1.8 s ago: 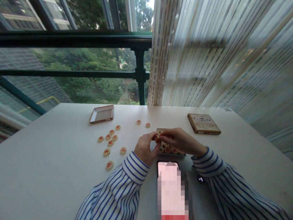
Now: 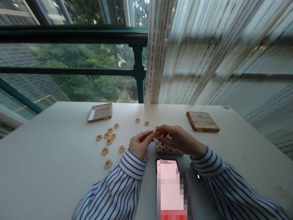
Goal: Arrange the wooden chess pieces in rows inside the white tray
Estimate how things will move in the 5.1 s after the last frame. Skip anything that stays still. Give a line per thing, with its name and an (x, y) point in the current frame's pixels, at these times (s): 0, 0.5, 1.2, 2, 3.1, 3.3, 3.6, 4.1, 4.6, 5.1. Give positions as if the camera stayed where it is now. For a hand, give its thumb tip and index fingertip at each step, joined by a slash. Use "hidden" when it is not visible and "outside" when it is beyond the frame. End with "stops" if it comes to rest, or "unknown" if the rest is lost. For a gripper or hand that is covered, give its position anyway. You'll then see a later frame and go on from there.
round wooden chess piece with red character: (157, 134) (157, 135) (159, 137) (160, 143) (160, 145) (160, 145) stops
left hand: (154, 135)/(154, 132) (155, 136)/(155, 133) (154, 137)/(153, 135) (154, 140)/(154, 137) stops
right hand: (158, 138)/(155, 134) (158, 140)/(157, 137) (160, 141)/(160, 140) (160, 146)/(161, 146) (160, 148)/(161, 147) (160, 148)/(162, 148) (161, 148)/(163, 148) (161, 148)/(162, 148) (161, 148)/(163, 148) (172, 131)/(172, 132)

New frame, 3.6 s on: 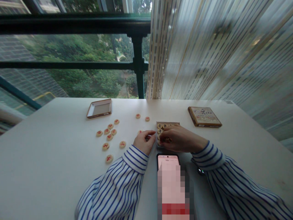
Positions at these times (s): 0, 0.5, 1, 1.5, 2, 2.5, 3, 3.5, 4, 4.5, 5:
left hand: (155, 136)/(156, 133) (155, 136)/(156, 133) (155, 136)/(156, 133) (156, 136)/(156, 133) (156, 138)/(156, 133) (157, 139)/(158, 134) (157, 140)/(159, 135) (157, 139)/(159, 134) (152, 132)/(152, 129) (148, 134)/(148, 132) (121, 127)/(122, 125)
right hand: (162, 144)/(164, 144) (162, 144)/(163, 144) (162, 143)/(164, 143) (173, 126)/(173, 127) (179, 123)/(178, 121) (179, 124)/(177, 124) (179, 124)/(177, 125) (179, 124)/(177, 123) (179, 117)/(178, 118) (171, 126)/(168, 126) (149, 129)/(147, 129)

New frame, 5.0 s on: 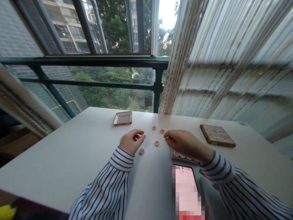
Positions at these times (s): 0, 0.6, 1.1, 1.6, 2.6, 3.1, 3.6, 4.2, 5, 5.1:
round wooden chess piece with red character: (131, 134) (131, 134) (130, 134) (132, 133) (135, 130) (144, 132) (154, 133) (166, 137) (171, 140) (172, 140)
left hand: (145, 135)/(144, 134) (131, 132)/(131, 129) (132, 134)/(132, 130) unknown
right hand: (168, 139)/(165, 139) (148, 133)/(146, 135) (143, 134)/(142, 136) (143, 135)/(141, 136) (153, 135)/(151, 136) (163, 134)/(159, 134) (175, 134)/(170, 133) (179, 137)/(175, 136) (180, 139)/(177, 140) (179, 140)/(176, 141)

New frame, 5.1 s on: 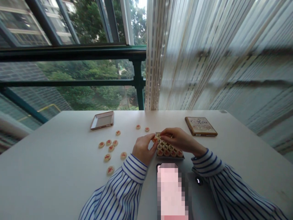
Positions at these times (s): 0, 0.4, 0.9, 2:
right hand: (162, 138)/(159, 139) (159, 140)/(156, 139) (159, 139)/(156, 139) (157, 143)/(154, 139)

